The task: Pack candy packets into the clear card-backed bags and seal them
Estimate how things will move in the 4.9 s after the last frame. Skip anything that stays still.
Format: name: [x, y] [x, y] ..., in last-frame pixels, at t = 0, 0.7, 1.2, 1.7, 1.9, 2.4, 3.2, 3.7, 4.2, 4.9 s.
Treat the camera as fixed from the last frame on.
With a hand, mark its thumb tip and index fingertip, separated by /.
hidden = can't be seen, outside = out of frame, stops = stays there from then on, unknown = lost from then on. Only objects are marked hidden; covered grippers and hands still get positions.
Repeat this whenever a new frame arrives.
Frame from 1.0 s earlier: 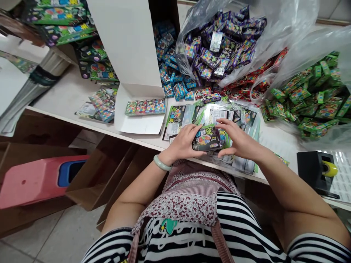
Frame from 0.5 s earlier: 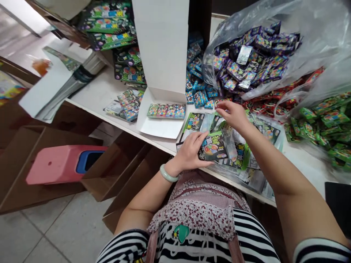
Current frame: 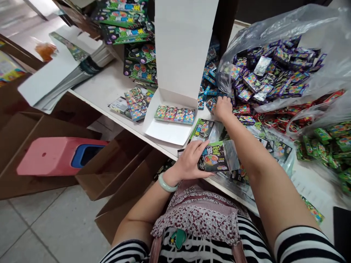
clear bag with black and green card: [216, 157] [218, 160] [218, 160] [228, 165] [234, 168] [238, 181] [245, 177] [243, 192] [244, 197] [245, 199]
blue candy packet: [212, 104] [209, 107] [253, 155] [263, 162] [270, 174] [258, 191] [254, 171] [248, 168] [250, 176] [252, 177]
left hand: [214, 175]/[211, 141] [217, 178]/[214, 143] [218, 177]/[219, 145] [224, 180]/[228, 150] [227, 184]/[234, 153] [229, 195]/[240, 162] [235, 191]/[240, 159] [242, 177]/[234, 157] [240, 175]/[241, 175] [247, 181]/[245, 176]
right hand: [214, 109]/[217, 101] [216, 109]/[212, 107] [267, 157]/[257, 153] [258, 167]/[268, 151] [264, 183]/[276, 164] [260, 200]/[251, 182] [255, 203]/[258, 165] [260, 178]/[273, 162] [259, 183]/[256, 171] [257, 186]/[259, 184]

